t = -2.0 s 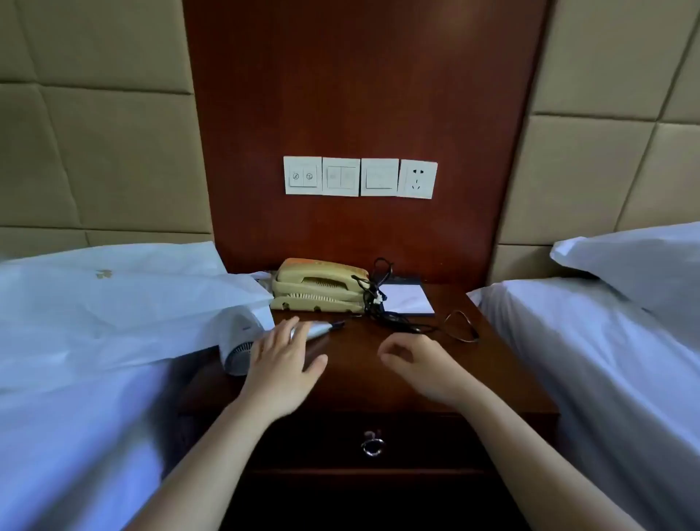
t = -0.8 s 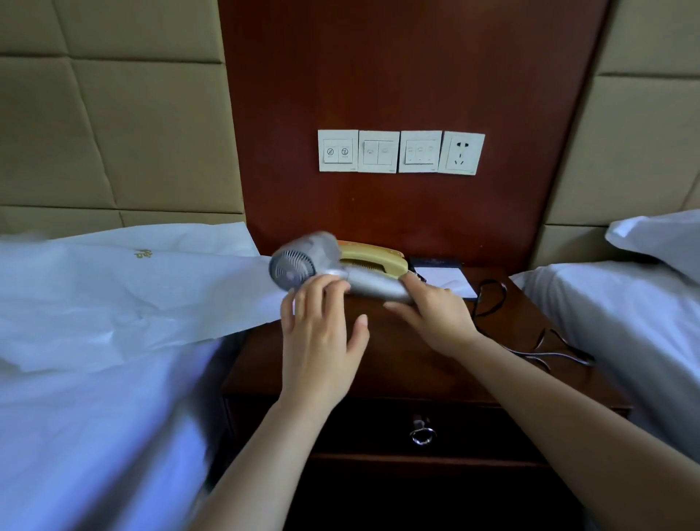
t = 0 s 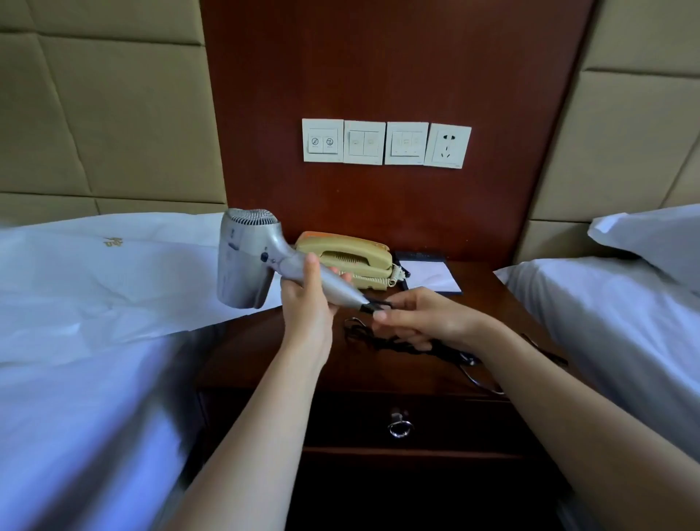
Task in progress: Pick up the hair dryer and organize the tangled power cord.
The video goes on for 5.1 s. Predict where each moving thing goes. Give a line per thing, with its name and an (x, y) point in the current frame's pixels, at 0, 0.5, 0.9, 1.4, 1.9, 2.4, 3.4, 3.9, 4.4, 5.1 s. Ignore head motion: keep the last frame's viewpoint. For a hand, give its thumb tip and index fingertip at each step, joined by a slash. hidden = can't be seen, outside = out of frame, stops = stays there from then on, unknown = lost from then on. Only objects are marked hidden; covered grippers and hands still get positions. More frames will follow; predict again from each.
silver hair dryer with black cord: (273, 257) (310, 233) (321, 234) (349, 246) (389, 304) (473, 377) (447, 347) (441, 325) (450, 288) (440, 269)
left hand: (313, 252)/(321, 255) (343, 256)/(339, 266) (347, 267)/(340, 275) (357, 287)/(346, 275) (378, 333)/(365, 315) (453, 375)/(437, 380) (383, 338)/(383, 358) unknown
right hand: (370, 315)/(376, 332) (395, 365)/(418, 368) (419, 348)/(445, 346) (442, 316)/(485, 331) (440, 311)/(485, 312) (471, 286)/(513, 301) (497, 311)/(516, 336) (507, 285)/(521, 310) (520, 288)/(533, 315) (525, 313)/(549, 342)

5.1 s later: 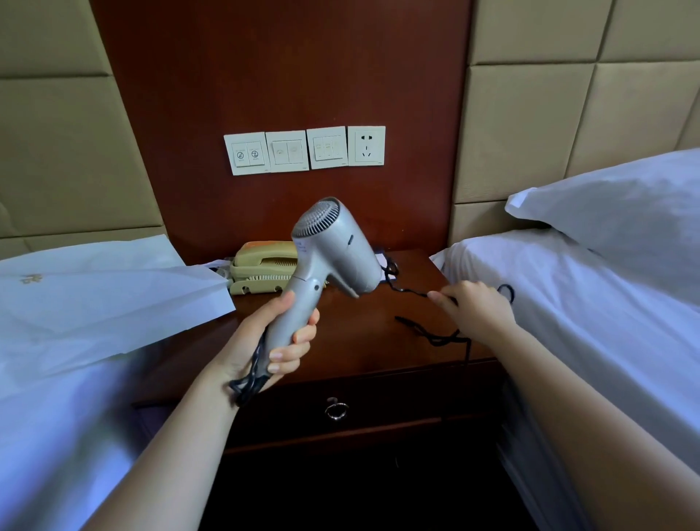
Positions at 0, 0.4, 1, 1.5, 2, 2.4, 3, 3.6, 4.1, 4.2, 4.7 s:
silver hair dryer with black cord: (317, 261) (359, 280) (345, 280) (256, 246) (221, 263) (183, 264) (191, 260) (286, 300) (320, 328) (324, 328) (336, 335)
left hand: (303, 299)/(318, 326) (342, 314)/(349, 342) (341, 336)/(330, 332) (274, 275)/(282, 293) (239, 283)/(237, 302) (206, 289)/(193, 306) (207, 288)/(201, 303) (288, 340)/(252, 338) (318, 322)/(286, 346) (305, 317)/(287, 351) (275, 326)/(260, 369)
right hand: (430, 289)/(454, 311) (409, 302)/(388, 301) (404, 252)/(412, 279) (383, 274)/(406, 299) (324, 296)/(373, 308) (346, 276)/(393, 287) (366, 342)/(369, 365) (333, 243)/(328, 259) (274, 267)/(276, 285) (284, 256)/(286, 276) (368, 273)/(397, 295)

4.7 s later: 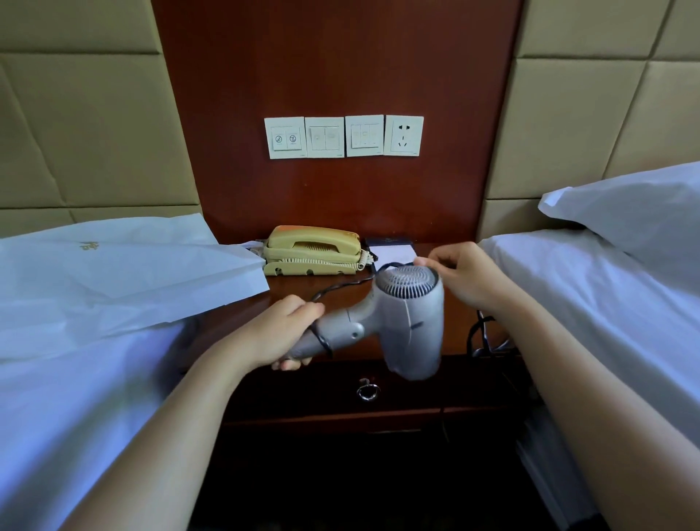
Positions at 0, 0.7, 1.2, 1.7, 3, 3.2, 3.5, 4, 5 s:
silver hair dryer with black cord: (380, 316) (289, 244) (335, 272) (347, 308) (385, 296) (357, 270) (311, 247) (291, 246) (299, 231)
left hand: (321, 304)/(309, 343) (267, 285)/(288, 298) (340, 305)/(307, 305) (359, 297)/(334, 304) (340, 307)/(346, 351) (320, 291)/(341, 335) (287, 278)/(315, 306) (295, 273)/(297, 290) (306, 264)/(305, 270)
right hand: (412, 259)/(440, 282) (380, 325)/(384, 347) (362, 265)/(376, 284) (336, 288)/(346, 305) (431, 280)/(447, 291) (422, 302)/(425, 315) (378, 309)/(397, 338) (390, 344)/(392, 354) (427, 295)/(416, 293)

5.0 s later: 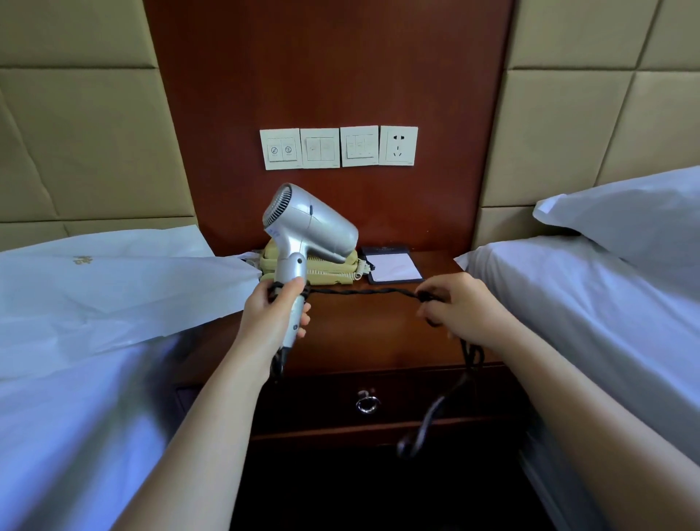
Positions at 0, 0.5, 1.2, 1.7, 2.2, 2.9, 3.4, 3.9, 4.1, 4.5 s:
silver hair dryer with black cord: (295, 243) (280, 258) (238, 258) (242, 261) (324, 294) (373, 320) (365, 312) (373, 333) (381, 345) (357, 301)
left hand: (303, 276)/(301, 281) (286, 286)/(286, 299) (250, 282)/(250, 299) (253, 286)/(235, 298) (317, 320)/(282, 316) (358, 316)/(328, 317) (340, 310)/(326, 319) (331, 318)/(317, 354) (338, 328)/(328, 369) (316, 305)/(334, 351)
right hand: (425, 305)/(414, 303) (419, 283)/(419, 299) (415, 343)/(421, 366) (375, 357)/(399, 361) (385, 270)/(391, 276) (368, 254)/(364, 259) (390, 249)/(399, 266) (411, 274)/(447, 297) (426, 280)/(457, 300) (422, 305)/(456, 324)

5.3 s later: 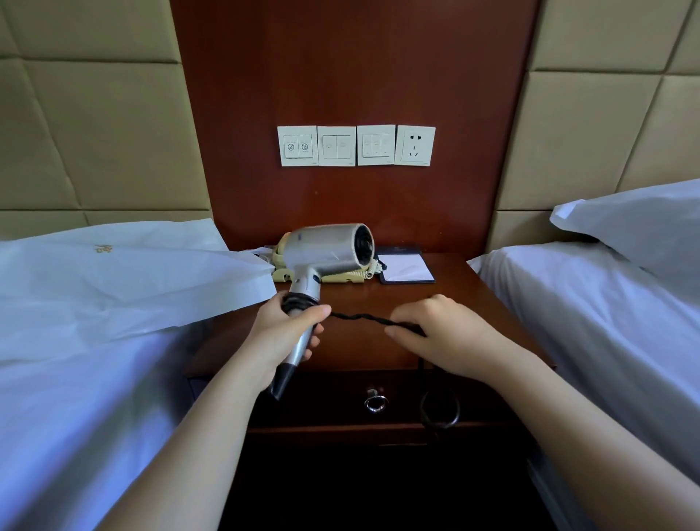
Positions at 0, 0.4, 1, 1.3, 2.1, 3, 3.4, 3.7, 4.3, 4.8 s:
silver hair dryer with black cord: (310, 269) (365, 299) (387, 307) (391, 336) (392, 346) (381, 369) (393, 369) (379, 351) (347, 281) (321, 272)
left hand: (330, 306)/(316, 304) (362, 342)/(340, 326) (360, 329)/(363, 336) (375, 319)/(357, 341) (377, 333)/(362, 348) (350, 347)/(322, 357) (369, 348)/(350, 378) (360, 339)/(361, 380) (320, 290)/(351, 325) (308, 285)/(341, 310)
right hand: (383, 325)/(409, 342) (386, 300)/(418, 321) (347, 337)/(388, 349) (375, 307)/(397, 330) (430, 275)/(431, 304) (482, 287)/(487, 310) (465, 299)/(467, 277) (428, 314)/(422, 321) (411, 338)/(411, 338) (405, 330)/(402, 354)

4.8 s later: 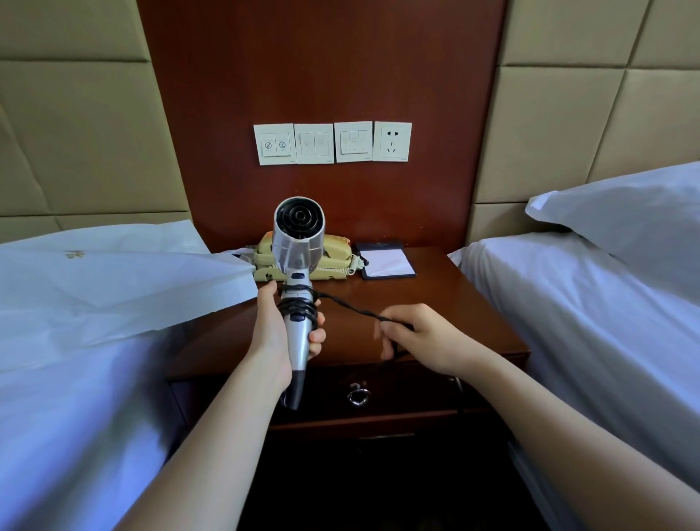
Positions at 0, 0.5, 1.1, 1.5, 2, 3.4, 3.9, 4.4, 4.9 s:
silver hair dryer with black cord: (297, 269) (291, 272) (293, 261) (349, 296) (363, 294) (371, 347) (368, 350) (331, 329) (331, 324)
left hand: (285, 283)/(319, 306) (289, 281)/(307, 300) (291, 272)/(294, 291) (368, 329)/(336, 318) (365, 302)/(340, 315) (339, 330)/(337, 367) (348, 329)/(342, 360) (317, 310)/(317, 338) (316, 309)/(311, 331)
right hand: (383, 323)/(379, 346) (371, 328)/(390, 343) (380, 307)/(400, 313) (370, 292)/(387, 299) (384, 286)/(395, 301) (460, 286)/(479, 312) (429, 311)/(431, 354) (421, 417)/(391, 384) (399, 361)/(422, 394)

